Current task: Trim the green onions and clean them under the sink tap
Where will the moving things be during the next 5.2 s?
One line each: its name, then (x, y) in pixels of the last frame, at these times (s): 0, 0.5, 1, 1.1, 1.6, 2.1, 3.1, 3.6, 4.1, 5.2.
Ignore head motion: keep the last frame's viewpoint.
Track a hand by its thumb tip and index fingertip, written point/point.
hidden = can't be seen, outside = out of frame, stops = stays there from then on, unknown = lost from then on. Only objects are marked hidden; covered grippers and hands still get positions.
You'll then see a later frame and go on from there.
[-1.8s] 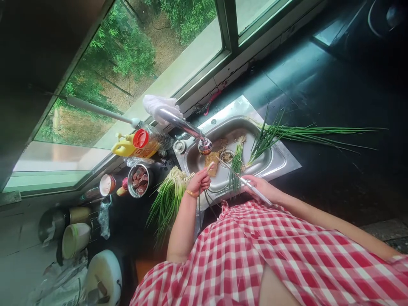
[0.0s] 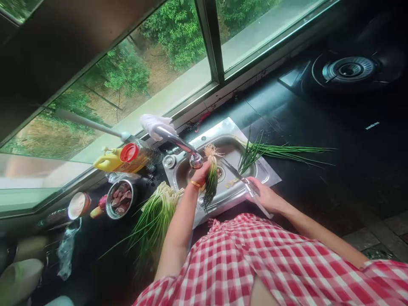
metal kitchen scissors: (245, 183) (257, 200) (259, 199) (257, 198) (246, 192) (241, 192) (252, 190) (262, 185) (275, 194) (249, 192)
bunch of green onions: (211, 177) (220, 199) (220, 200) (215, 198) (209, 189) (209, 188) (120, 229) (152, 221) hidden hidden
bunch of green onions: (247, 156) (247, 156) (247, 156) (247, 156) (247, 156) (247, 156) (247, 156) (247, 156) hidden (209, 225)
left hand: (212, 163)/(215, 166) (227, 191)/(228, 191) (227, 193)/(228, 191) (224, 190)/(224, 190) (220, 187)/(218, 182) (218, 186)/(219, 183) (109, 215)/(105, 214) (175, 194)/(166, 188) unknown
right hand: (246, 196)/(245, 182) (257, 213)/(245, 194) (260, 211)/(245, 196) (258, 210)/(246, 197) (243, 201)/(239, 191) (241, 199)/(239, 198) (252, 196)/(251, 190) (259, 192)/(260, 180) (273, 201)/(268, 191) (253, 201)/(240, 195)

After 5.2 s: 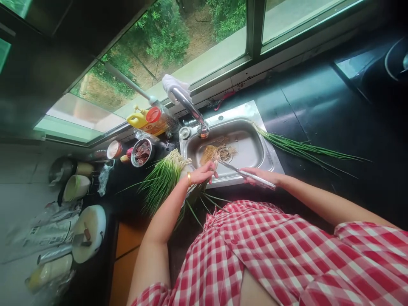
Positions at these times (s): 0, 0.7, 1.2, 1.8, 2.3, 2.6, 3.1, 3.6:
metal kitchen scissors: (245, 174) (242, 169) (244, 168) (240, 168) (249, 168) (252, 168) (291, 168) (276, 181)
bunch of green onions: (199, 184) (201, 172) (204, 167) (203, 165) (184, 170) (160, 180) hidden hidden
bunch of long green onions: (296, 147) (296, 147) (296, 147) (296, 147) (296, 147) (296, 147) (296, 147) (230, 155)
left hand: (216, 174)/(213, 171) (210, 169)/(214, 170) (211, 166)/(214, 168) (210, 165)/(214, 167) (193, 167)/(198, 166) (163, 171)/(164, 158) (256, 144)/(256, 137) (225, 141)/(227, 133)
right hand: (245, 181)/(236, 175) (242, 175)/(236, 165) (242, 173)/(238, 166) (238, 174)/(235, 169) (247, 171)/(246, 168) (253, 174)/(252, 167) (283, 176)/(289, 165) (268, 181)/(268, 172)

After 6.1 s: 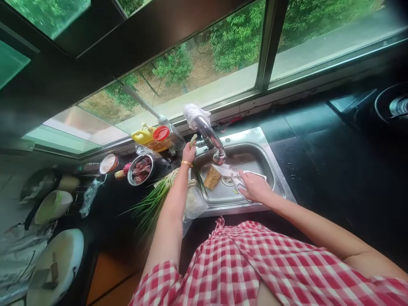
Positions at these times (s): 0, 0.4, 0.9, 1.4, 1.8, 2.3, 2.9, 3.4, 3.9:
metal kitchen scissors: (233, 176) (238, 175) (237, 181) (237, 180) (245, 190) (194, 148) (132, 95) (138, 97) (138, 97)
bunch of long green onions: (195, 170) (197, 168) (200, 192) (201, 200) (207, 198) (206, 199) (209, 190) (212, 191) (230, 177)
left hand: (194, 147)/(196, 145) (195, 147)/(196, 144) (194, 178)/(194, 176) (195, 186)/(195, 185) (203, 184)/(203, 184) (192, 184)/(194, 185) (199, 178)/(200, 179) (200, 176)/(201, 177) (225, 156)/(227, 158)
right hand: (240, 188)/(239, 173) (241, 188)/(240, 172) (241, 194)/(239, 179) (243, 175)/(237, 188) (251, 205)/(244, 190) unknown

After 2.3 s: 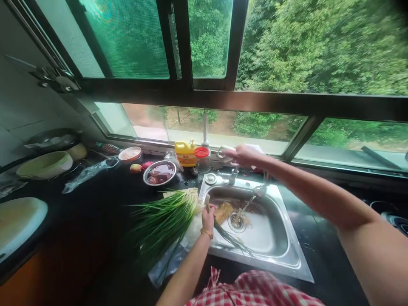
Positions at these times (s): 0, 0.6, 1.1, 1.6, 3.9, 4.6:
metal kitchen scissors: (234, 174) (205, 119) stops
bunch of long green onions: (220, 229) (216, 220) (219, 222) (247, 216) (271, 238) (272, 242)
left hand: (215, 206)/(214, 208) (217, 205)/(217, 206) (219, 202)/(218, 205) (252, 194)/(252, 197) unknown

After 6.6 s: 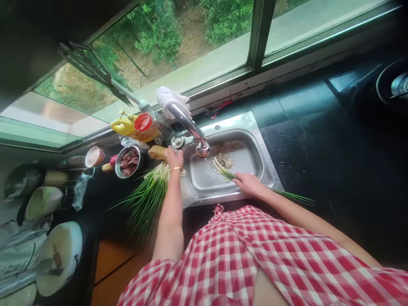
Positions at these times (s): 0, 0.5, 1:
bunch of long green onions: (235, 178) (228, 171) (232, 176)
left hand: (179, 151)/(165, 148) (214, 154)/(212, 152) unknown

